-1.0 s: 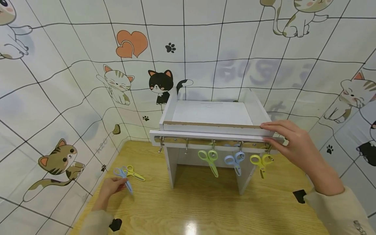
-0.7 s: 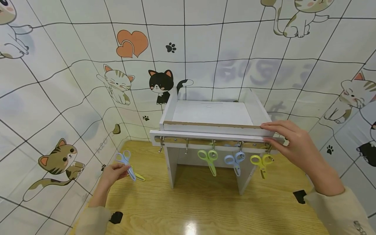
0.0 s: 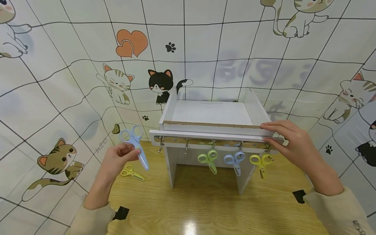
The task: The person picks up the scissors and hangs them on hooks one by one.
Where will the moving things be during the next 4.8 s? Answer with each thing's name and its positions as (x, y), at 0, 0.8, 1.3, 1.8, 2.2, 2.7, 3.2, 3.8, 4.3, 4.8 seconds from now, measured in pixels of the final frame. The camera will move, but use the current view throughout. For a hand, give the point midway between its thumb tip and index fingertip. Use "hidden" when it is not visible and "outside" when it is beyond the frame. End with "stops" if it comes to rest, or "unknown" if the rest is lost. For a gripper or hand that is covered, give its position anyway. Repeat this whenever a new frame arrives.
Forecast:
light blue scissors: (137, 146) (173, 163) (182, 166) (184, 166) (185, 158) stops
left hand: (141, 152) (175, 171) (184, 174) (185, 174) (178, 174) (155, 169) (134, 172) (137, 176) (140, 180) (140, 177)

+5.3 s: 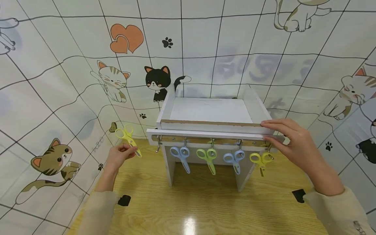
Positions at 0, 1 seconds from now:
yellow scissors: (130, 140) (155, 163)
left hand: (137, 150) (159, 175)

